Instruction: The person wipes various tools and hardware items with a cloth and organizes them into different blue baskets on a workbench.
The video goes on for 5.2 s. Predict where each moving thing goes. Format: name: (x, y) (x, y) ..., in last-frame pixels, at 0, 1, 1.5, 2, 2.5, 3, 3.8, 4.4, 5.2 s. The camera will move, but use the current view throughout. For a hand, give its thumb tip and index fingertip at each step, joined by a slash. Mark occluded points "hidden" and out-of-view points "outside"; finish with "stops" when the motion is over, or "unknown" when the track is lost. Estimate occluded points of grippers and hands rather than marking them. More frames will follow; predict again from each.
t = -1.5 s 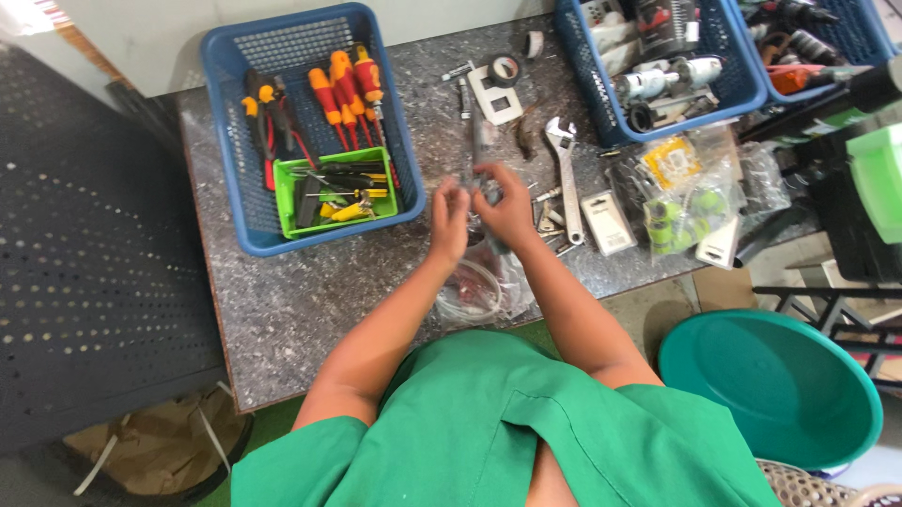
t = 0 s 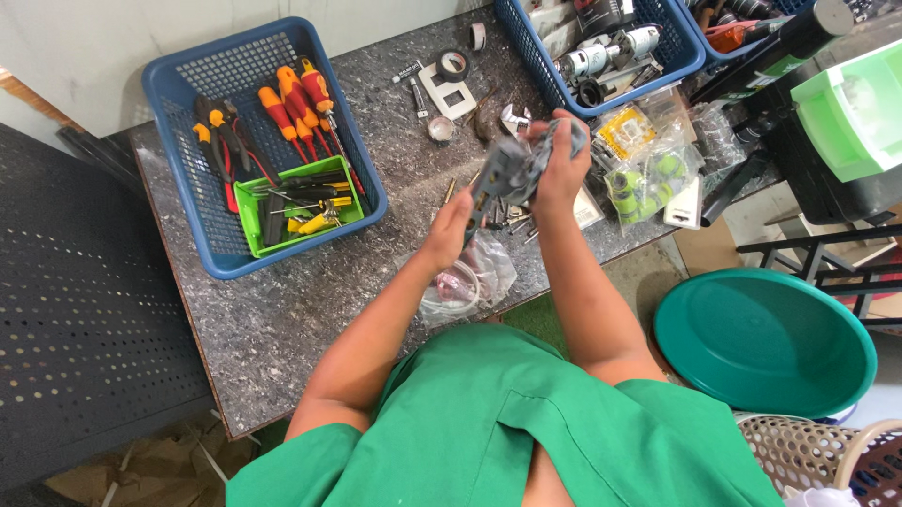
grey cloth: (543, 152) (490, 157) (444, 206) (463, 168) (410, 146) (371, 119) (290, 122) (285, 140) (347, 139)
black spirit level: (492, 180) (472, 191) (457, 176) (439, 171) (402, 184) (374, 164) (277, 134) (263, 125) (270, 128)
left hand: (467, 197)/(484, 183) (475, 201)/(480, 177) (440, 193)/(459, 178) (417, 195)/(423, 174) (382, 192)/(391, 183) (354, 179)/(359, 167) (247, 130)/(239, 118) (265, 139)/(264, 132) (268, 138)/(266, 135)
right hand: (553, 124)/(548, 117) (478, 143)/(475, 138) (425, 209)/(415, 177) (483, 140)/(473, 109) (413, 103)/(402, 107) (363, 108)/(360, 101) (290, 139)/(286, 110) (277, 150)/(277, 133) (296, 148)/(297, 142)

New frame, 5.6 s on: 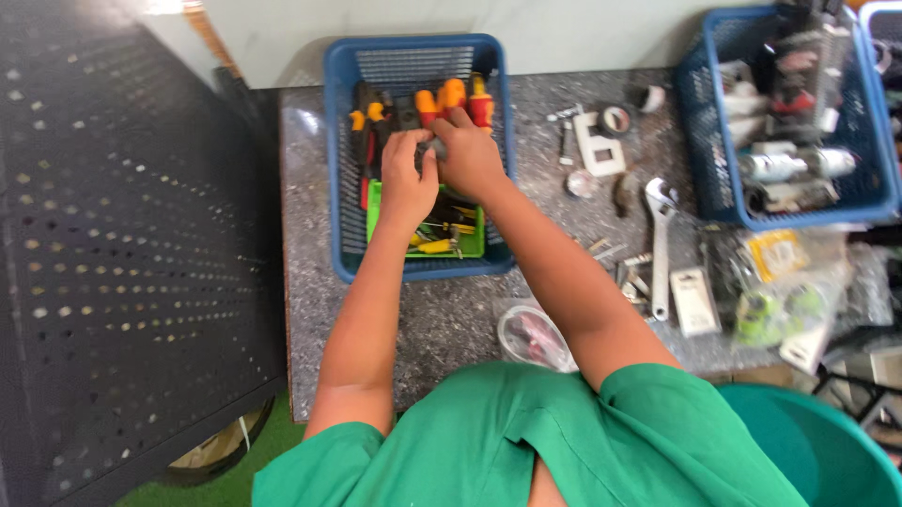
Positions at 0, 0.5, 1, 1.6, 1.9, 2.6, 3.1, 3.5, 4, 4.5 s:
grey cloth: (435, 146) (655, 266) (669, 282) (740, 293) (734, 256) (819, 296) (730, 253) (692, 297) (766, 244) (626, 307)
silver adjustable wrench: (660, 242) (660, 242) (657, 242) (643, 272) (636, 285) (642, 289) (636, 286) (619, 289) (623, 276) (598, 281)
left hand: (431, 151)/(429, 135) (626, 280)/(640, 254) (640, 279)/(646, 256) (654, 303)/(672, 283) (645, 309)/(646, 295) (653, 313)/(649, 316) (654, 289)/(633, 310) (640, 309)/(657, 284) (638, 287)/(631, 288) (605, 256)/(637, 254)
right hand: (433, 155)/(431, 129) (645, 267)/(665, 255) (652, 284)/(682, 276) (725, 292)/(755, 275) (727, 246)/(733, 236) (849, 292)/(876, 267) (726, 253)/(732, 244) (693, 295)/(720, 278) (768, 230)/(803, 218) (621, 309)/(624, 275)

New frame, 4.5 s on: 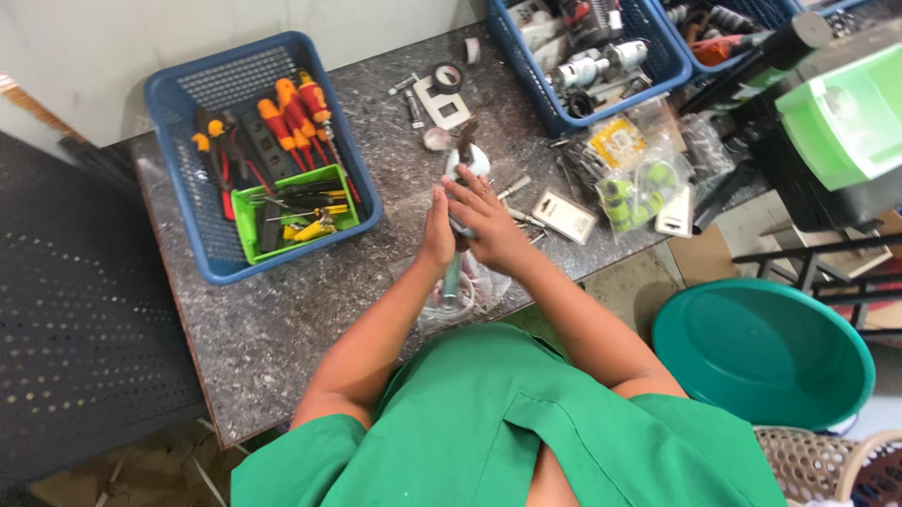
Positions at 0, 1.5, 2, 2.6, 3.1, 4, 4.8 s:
grey cloth: (459, 223) (375, 208) (314, 169) (300, 166) (290, 165) (556, 209) (590, 203)
silver adjustable wrench: (459, 218) (327, 179) (285, 149) (279, 157) (265, 157) (275, 145) (275, 145)
small white and orange blister pack: (564, 217) (564, 217) (564, 217) (564, 217) (564, 217) (557, 196) (569, 202)
bunch of small metal bits: (519, 211) (519, 211) (519, 211) (519, 211) (519, 211) (510, 194) (504, 188)
left hand: (435, 188)/(472, 180) (277, 141)/(326, 143) (285, 191)/(280, 178) (278, 191)/(277, 182) (283, 195)/(267, 179) (517, 220)/(532, 200) (518, 216)/(534, 206)
right hand: (462, 227)/(441, 194) (356, 221)/(349, 207) (299, 180)/(295, 167) (287, 178)/(294, 171) (288, 180)/(289, 161) (559, 229)/(565, 201) (584, 212)/(600, 190)

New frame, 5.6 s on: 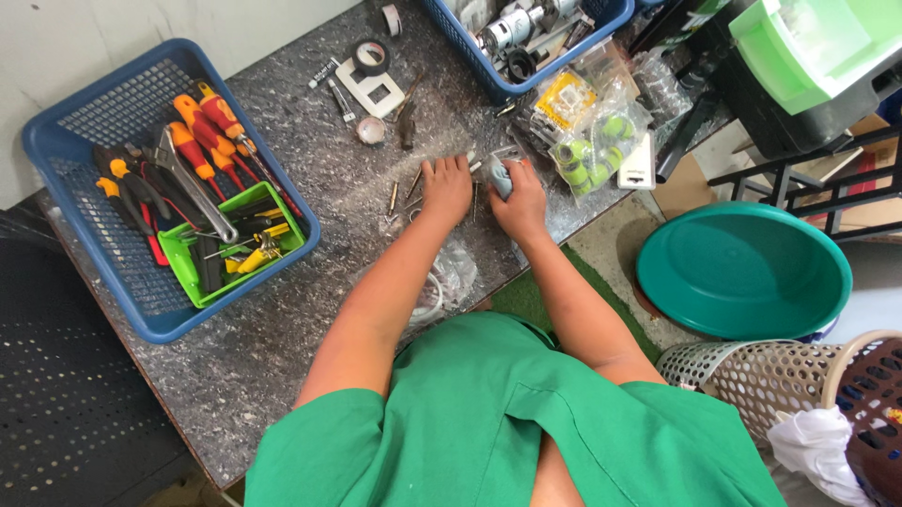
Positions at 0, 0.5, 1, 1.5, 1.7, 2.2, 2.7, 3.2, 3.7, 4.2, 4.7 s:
grey cloth: (500, 176) (481, 176) (471, 164) (462, 172) (449, 182) (488, 183) (463, 161) (383, 46) (362, 70) (426, 128) (369, 141)
clear bag with coiled white cable: (440, 282) (440, 282) (440, 282) (440, 282) (427, 279) (468, 211) (519, 163) (509, 182) stops
bunch of small metal bits: (465, 183) (457, 199) (447, 204) (456, 201) (460, 201) (476, 158) hidden hidden hidden hidden hidden
white switch plate: (371, 87) (371, 87) (371, 87) (371, 87) (371, 87) (371, 87) (371, 87) (371, 87) (401, 110) (446, 157) (434, 142)
black tape roll: (371, 56) (371, 56) (371, 56) (371, 56) (371, 56) (371, 56) (371, 56) (372, 60) (398, 86) (425, 113) (453, 140)
small pale tape roll: (392, 20) (392, 20) (392, 20) (392, 20) (392, 20) (392, 20) (392, 20) (397, 21) (401, 48) (460, 101) (479, 106)
small round clear case: (371, 130) (371, 130) (371, 130) (371, 130) (371, 130) (371, 130) (379, 135) (386, 140) (394, 144) (446, 206) (449, 209)
left hand: (461, 174)/(459, 164) (460, 211)/(458, 175) (433, 233)/(394, 184) (450, 210)/(441, 185) (420, 259)/(418, 231) (458, 188)/(460, 169) (405, 146)/(383, 113) (377, 92)/(336, 61) (386, 99)/(355, 72) (440, 159)/(412, 130) (378, 171)/(358, 147)
right hand: (491, 184)/(504, 164) (458, 178)/(464, 162) (463, 175)/(469, 155) (469, 190)/(464, 155) (456, 202)/(451, 163) (485, 194)/(483, 162) (465, 172)/(458, 132) (385, 61)/(369, 22) (369, 82)/(362, 61) (435, 143)/(424, 115) (388, 154)/(358, 115)

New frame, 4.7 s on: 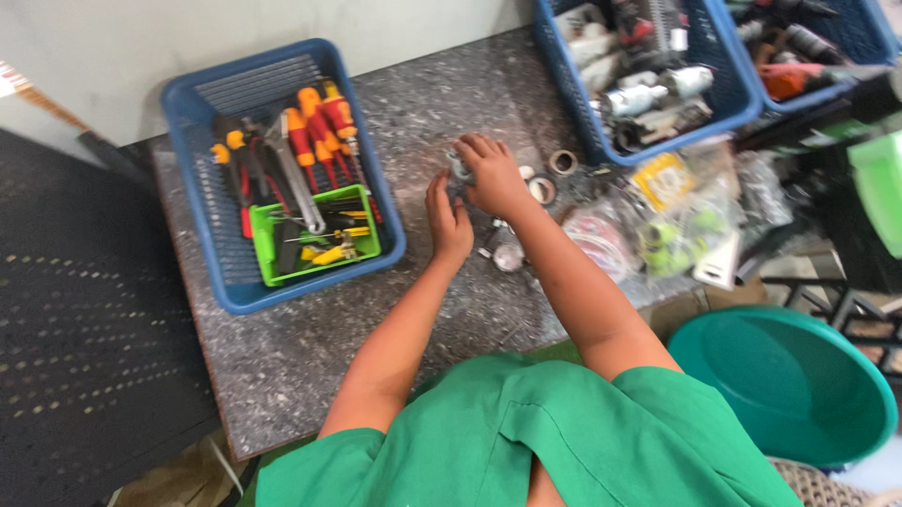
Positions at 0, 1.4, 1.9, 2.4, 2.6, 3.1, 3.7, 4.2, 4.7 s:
grey cloth: (459, 170) (378, 233) (353, 235) (554, 197) (684, 149) (692, 128) (701, 104) (800, 120) (782, 119)
blue basket of hand tools: (282, 175) (268, 165) (232, 174) (216, 170) stops
blue basket with aerosol cans: (803, 49) (803, 49) (803, 49) (803, 49) (803, 49) (803, 49) (803, 49) (803, 49) outside
left hand: (458, 200)/(447, 173) (355, 273)/(339, 270) (319, 266)/(305, 255) (525, 207)/(516, 175) (603, 163)/(585, 127) (617, 129)/(620, 96) (666, 125)/(679, 77) (775, 100)/(800, 71) (761, 103)/(768, 94)
right hand: (473, 187)/(457, 143) (357, 219)/(356, 194) (316, 205)/(327, 189) (540, 184)/(555, 169) (667, 144)/(685, 140) (651, 125)/(643, 89) (694, 109)/(707, 66) (788, 125)/(819, 93) (781, 107)/(795, 94)

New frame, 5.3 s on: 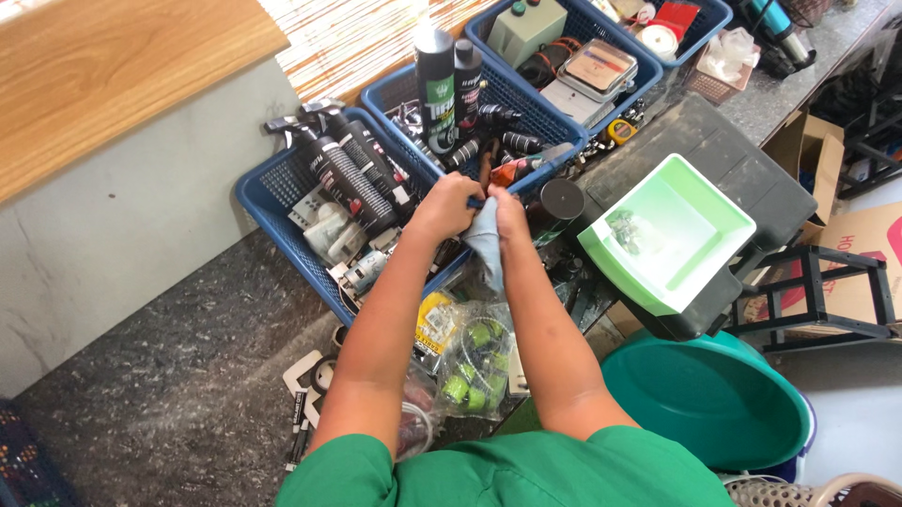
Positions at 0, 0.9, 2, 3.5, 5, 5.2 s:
grey cloth: (486, 242) (469, 250) (460, 265) outside outside outside
blue basket with aerosol cans: (474, 120) (468, 117) (485, 108) outside (242, 499) (242, 499)
left hand: (473, 207)/(483, 198) (438, 154)/(417, 146) (431, 149)/(411, 133) outside outside/(269, 501) outside/(271, 501)
right hand: (491, 178)/(485, 179) (479, 186)/(514, 174) (480, 195)/(487, 201) outside outside/(303, 480) outside/(305, 475)

